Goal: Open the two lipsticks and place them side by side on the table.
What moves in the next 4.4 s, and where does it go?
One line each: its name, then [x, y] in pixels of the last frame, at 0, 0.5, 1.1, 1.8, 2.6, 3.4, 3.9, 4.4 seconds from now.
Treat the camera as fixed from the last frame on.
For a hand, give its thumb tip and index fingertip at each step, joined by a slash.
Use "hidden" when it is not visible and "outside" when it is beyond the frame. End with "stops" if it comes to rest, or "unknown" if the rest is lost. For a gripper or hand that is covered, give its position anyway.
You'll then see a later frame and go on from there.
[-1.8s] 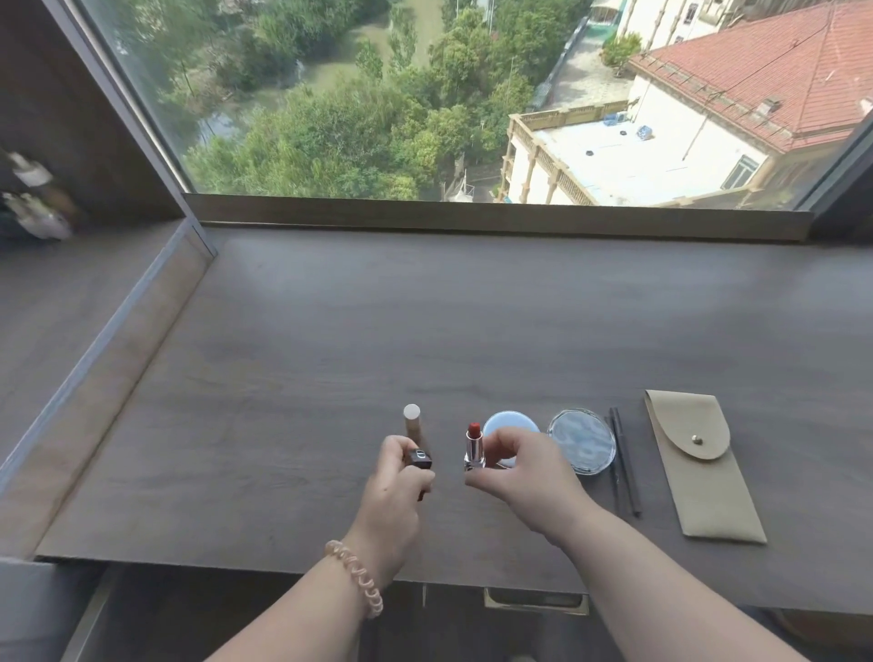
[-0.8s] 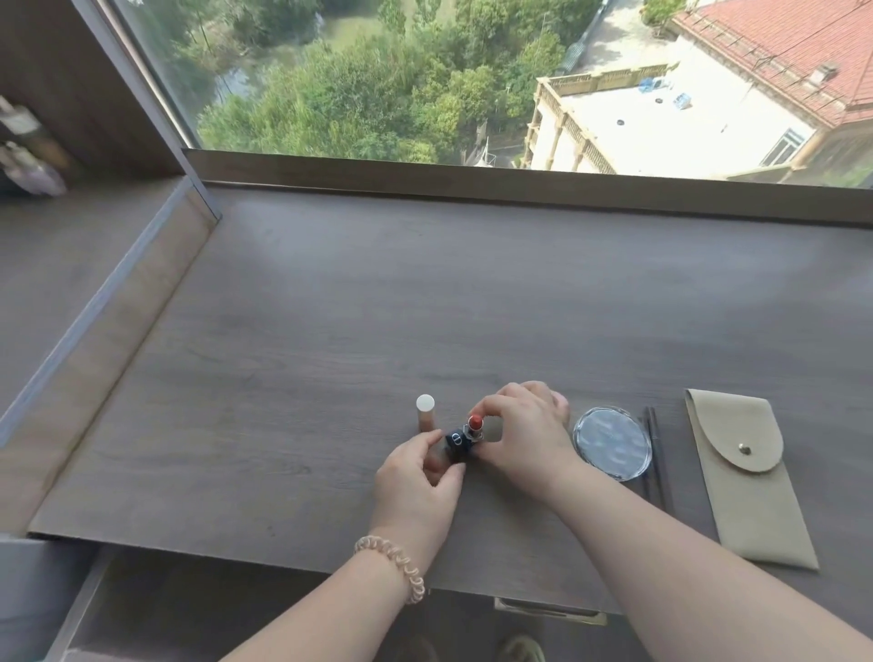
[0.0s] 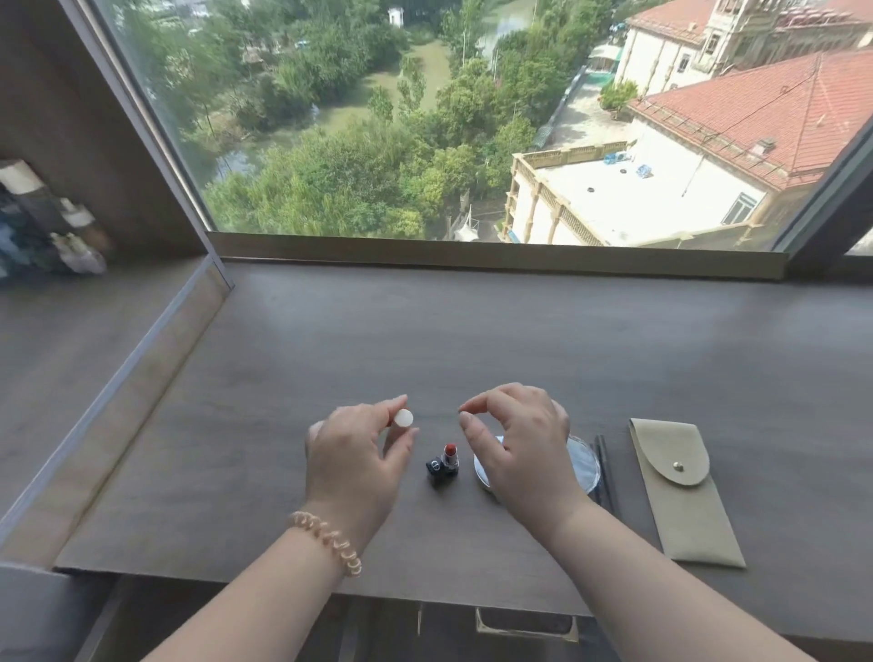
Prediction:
pink lip gloss tube: [394, 440] [412, 438] [480, 422] [442, 393] [424, 407] [394, 399] [366, 441] [378, 469]
cream lip gloss cap with applicator: [404, 419] [445, 412] [501, 412] [491, 384] [476, 395] [488, 390] [439, 455] [411, 489]
left hand: [412, 422]/[408, 400] [462, 440]/[434, 389] [493, 390]/[500, 433] [467, 387]/[466, 399] [452, 405]/[447, 403] [420, 382]/[417, 399] [380, 454]/[377, 443] [388, 482]/[386, 470]
right hand: [464, 412]/[458, 415] [463, 379]/[462, 414] [506, 351]/[487, 424] [478, 378]/[484, 391] [450, 403]/[463, 397] [471, 397]/[478, 384] [428, 468]/[433, 461] [407, 484]/[412, 481]

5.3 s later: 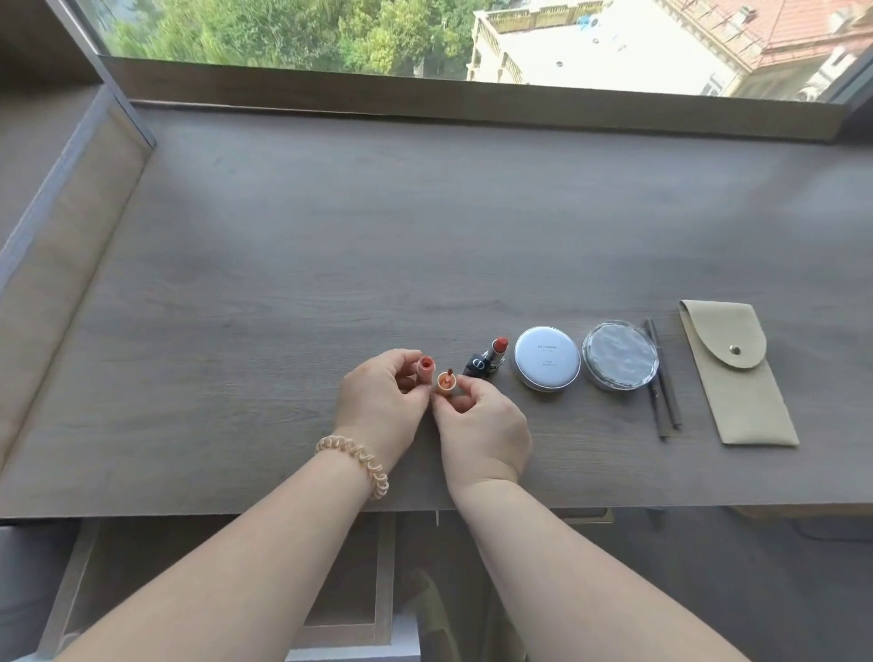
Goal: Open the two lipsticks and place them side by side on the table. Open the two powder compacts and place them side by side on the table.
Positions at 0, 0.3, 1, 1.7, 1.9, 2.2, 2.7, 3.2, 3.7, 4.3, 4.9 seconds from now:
round matte silver compact: [547, 359] [547, 359] [557, 349] [820, 293] [824, 293] [798, 291] [756, 274] [688, 323] [613, 370] [553, 375] [547, 370]
shiny compact with clear faceted lid: [621, 356] [621, 356] [621, 356] [621, 356] [621, 356] [621, 356] [621, 356] [621, 356] [621, 356] [611, 356] [649, 344]
left hand: [431, 379]/[432, 361] [399, 372]/[401, 328] [548, 320]/[565, 292] outside/[788, 271] outside/[779, 276] [866, 310]/[768, 271] [868, 278]/[740, 252] [715, 337]/[716, 296] [605, 401]/[616, 390] [554, 394]/[567, 389] [629, 366]/[604, 349]
right hand: [437, 377]/[447, 380] [440, 424]/[458, 397] [560, 377]/[558, 310] [859, 335]/[787, 270] outside/[817, 273] [867, 306]/[800, 278] [834, 277]/[763, 248] [759, 300]/[689, 274] [646, 276]/[628, 290] [614, 385]/[606, 322] [655, 372]/[647, 308]

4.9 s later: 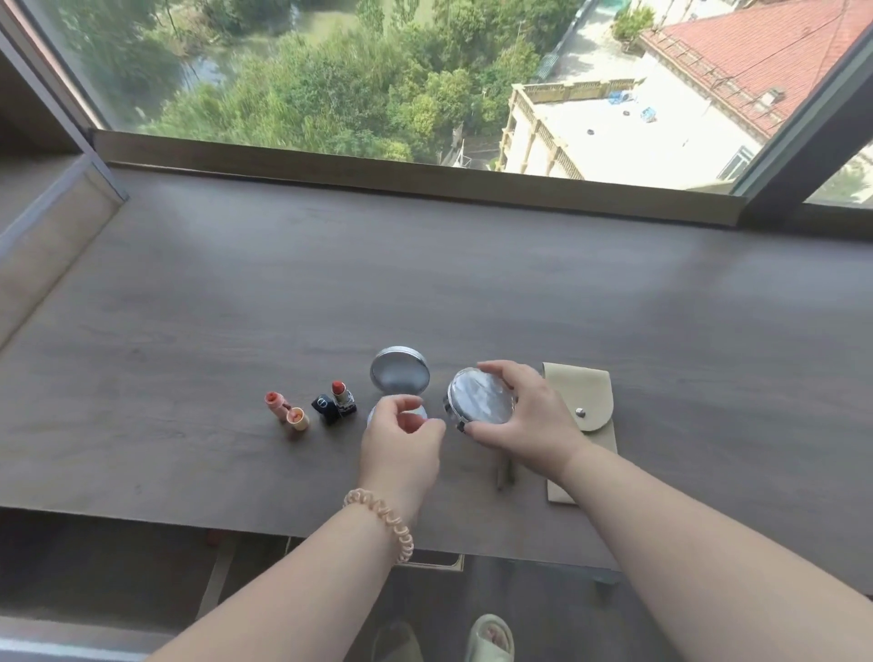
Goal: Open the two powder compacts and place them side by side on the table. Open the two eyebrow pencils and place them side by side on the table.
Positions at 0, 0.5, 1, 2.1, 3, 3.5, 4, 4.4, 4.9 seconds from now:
shiny compact with clear faceted lid: [480, 399] [482, 404] [469, 434] [483, 465] [510, 425] [559, 419] stops
dark brown eyebrow pencil: [511, 471] [511, 471] [511, 471] [511, 471] [511, 471] [511, 471] [526, 424] [523, 427] [536, 437]
left hand: [438, 416]/[423, 399] [494, 416]/[501, 383] [481, 436]/[498, 395] [481, 465]/[480, 445] [475, 436]/[469, 431] [497, 441]/[481, 441] [512, 466]/[498, 460] [508, 466]/[501, 455] [495, 446]/[503, 433]
right hand: [468, 424]/[477, 366] [481, 417]/[473, 372] [485, 424]/[466, 377] [503, 352]/[496, 385] [487, 358]/[489, 376] [532, 407]/[528, 408] [533, 455]/[515, 447] [535, 447]/[528, 446] [548, 456]/[538, 448]

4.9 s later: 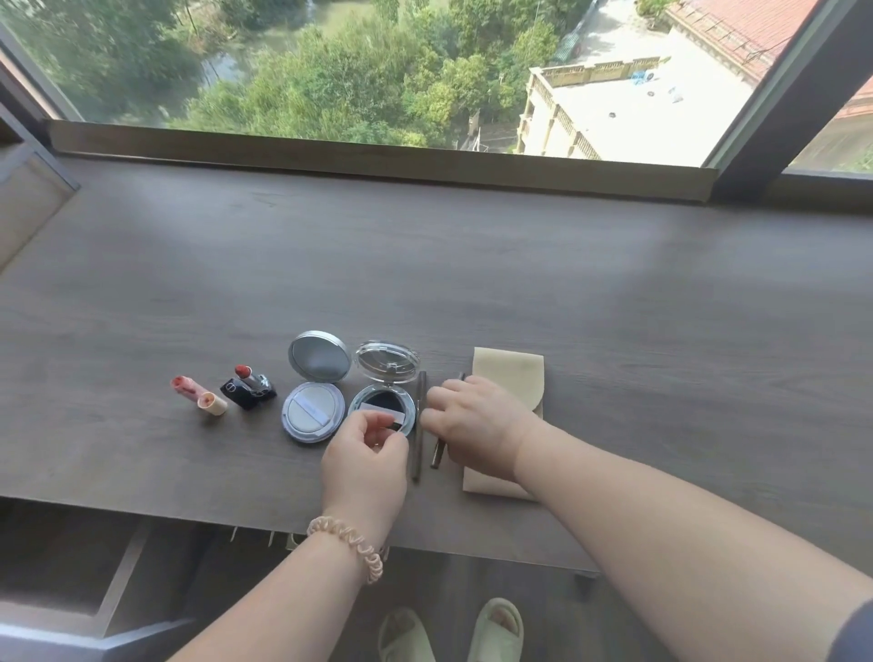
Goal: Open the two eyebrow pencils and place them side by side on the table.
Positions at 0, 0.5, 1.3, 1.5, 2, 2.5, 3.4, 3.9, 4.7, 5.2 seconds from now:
dark brown eyebrow pencil: [447, 424] [484, 340] [552, 311] [564, 298] [557, 312] [785, 286] [492, 423] [491, 421] [487, 416] [485, 412]
dark brown eyebrow pencil: [419, 426] [419, 426] [419, 426] [419, 426] [419, 426] [419, 426] [419, 426] [419, 426] [470, 379] [626, 290]
short dark pencil cap: hidden hidden hidden hidden hidden [413, 434] [451, 425] hidden hidden [476, 436]
left hand: [395, 432]/[401, 418] [450, 384]/[451, 373] [505, 344]/[501, 379] [517, 326]/[508, 360] [522, 333]/[505, 364] [413, 426]/[413, 469] [459, 430]/[445, 425] [471, 423]/[451, 424] [513, 392]/[487, 442] [562, 330]/[552, 365]
right hand: [464, 444]/[450, 436] [486, 342]/[489, 330] [526, 289]/[529, 324] [541, 276]/[540, 309] [545, 298]/[538, 321] [805, 256]/[767, 287] [496, 471]/[487, 416] [508, 460]/[491, 420] [486, 398]/[472, 391] [598, 275]/[602, 297]

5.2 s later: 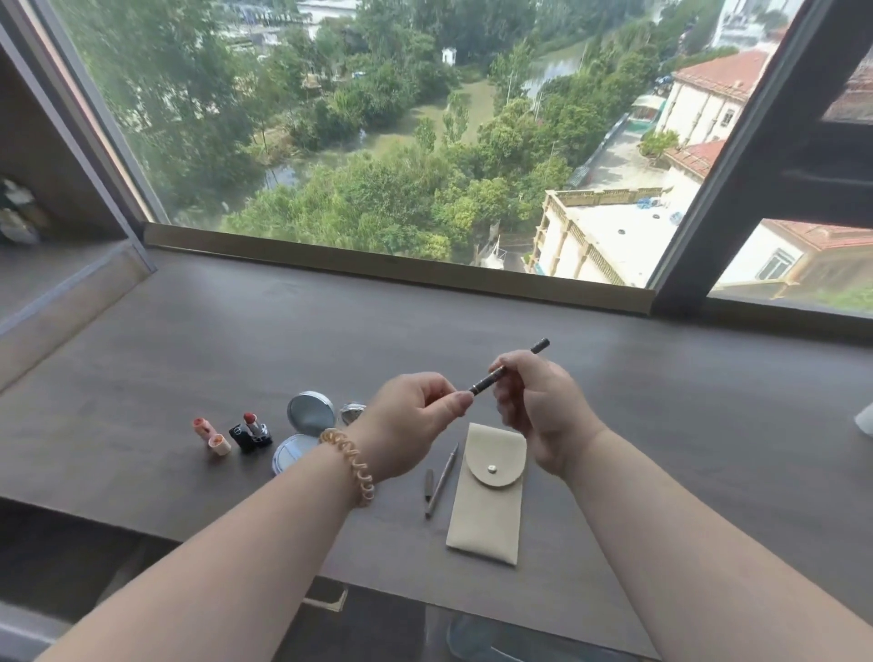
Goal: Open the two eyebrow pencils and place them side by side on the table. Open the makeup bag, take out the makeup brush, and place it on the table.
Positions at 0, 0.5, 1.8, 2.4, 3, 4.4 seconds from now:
dark brown eyebrow pencil: [507, 369] [612, 384] [443, 448] [415, 470] stops
short dark pencil cap: hidden [384, 415] [409, 478] [402, 484] [395, 491] [395, 491]
beige snap-flap makeup pouch: [488, 493] [488, 493] [488, 493] [483, 487] [488, 488] [502, 477]
left hand: [469, 394]/[460, 418] [388, 412]/[391, 442] [434, 494]/[444, 448] [431, 504]/[435, 448] [480, 564]/[485, 539] [511, 479]/[471, 420]
right hand: [499, 359]/[497, 373] [597, 366]/[589, 379] [440, 508]/[447, 465] [480, 505]/[495, 464] [493, 486]/[510, 446] [550, 369]/[541, 391]

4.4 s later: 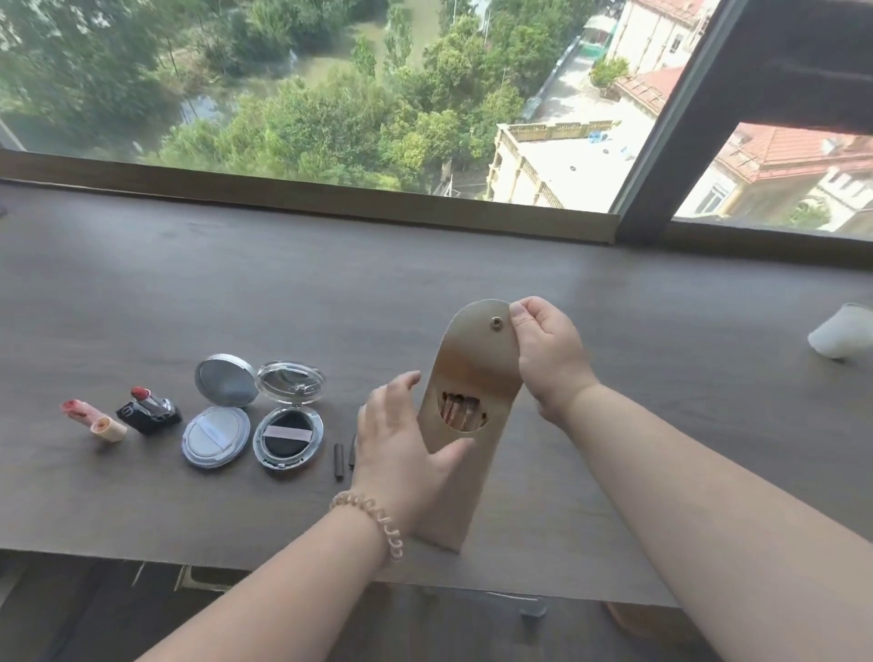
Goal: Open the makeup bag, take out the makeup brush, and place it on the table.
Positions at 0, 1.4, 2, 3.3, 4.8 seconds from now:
beige snap-flap makeup pouch: [461, 437] [541, 460] [539, 436] [485, 520] [433, 469]
bunch of makeup brushes: [462, 411] [585, 400] [573, 354] [501, 401] [433, 405]
left hand: [472, 437]/[422, 372] [557, 470]/[551, 438] [560, 455]/[549, 419] [514, 539]/[507, 495] [445, 505]/[423, 438]
right hand: [514, 305]/[503, 332] [545, 388]/[570, 393] [577, 327]/[571, 321] [463, 415]/[470, 384] [443, 483]/[436, 438]

